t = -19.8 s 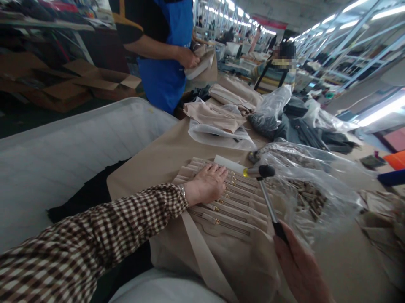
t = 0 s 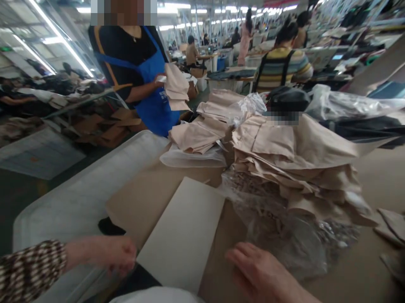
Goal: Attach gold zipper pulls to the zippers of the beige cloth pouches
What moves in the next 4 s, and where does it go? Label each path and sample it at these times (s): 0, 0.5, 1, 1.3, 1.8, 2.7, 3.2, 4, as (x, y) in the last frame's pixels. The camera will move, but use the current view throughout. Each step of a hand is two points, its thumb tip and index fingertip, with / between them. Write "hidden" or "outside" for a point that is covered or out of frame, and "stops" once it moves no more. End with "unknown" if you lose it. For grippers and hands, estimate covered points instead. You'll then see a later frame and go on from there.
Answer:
black and yellow mallet: hidden (246, 281) (260, 291) (248, 290) stops
white rectangular board: (184, 231) (176, 242) (181, 258) (172, 258) (172, 237) stops
beige zippered pouch panel: hidden hidden hidden hidden (287, 144) (178, 268) (176, 267) (186, 237)
left hand: (144, 246)/(137, 253) (174, 224)/(178, 206) (187, 227)/(194, 212) (187, 227)/(195, 212) (186, 229)/(194, 217) (199, 231)/(198, 231) (191, 220)/(191, 218) (191, 241)/(208, 235)
right hand: (240, 275)/(229, 272) outside/(232, 294) outside/(272, 298) (301, 223)/(297, 219) (305, 148)/(308, 151) (212, 263)/(211, 262) (215, 251)/(213, 254) (220, 232)/(216, 234)

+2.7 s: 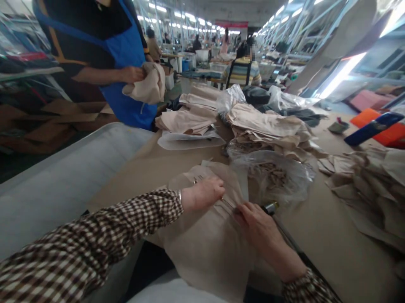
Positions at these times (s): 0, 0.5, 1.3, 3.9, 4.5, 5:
beige zippered pouch panel: (209, 231) (206, 229) (206, 208) (207, 170) stops
beige zippered pouch panel: hidden hidden hidden (241, 282) (218, 235) (224, 215)
left hand: (221, 194)/(218, 197) (211, 187)/(210, 186) (211, 209)/(225, 200) (210, 249)/(200, 256) (206, 189)/(200, 190) (214, 211)/(223, 205)
right hand: (239, 214)/(237, 215) (240, 204)/(237, 208) (239, 190)/(235, 193) (274, 258)/(263, 235) (237, 193)/(240, 199) (243, 183)/(244, 185)

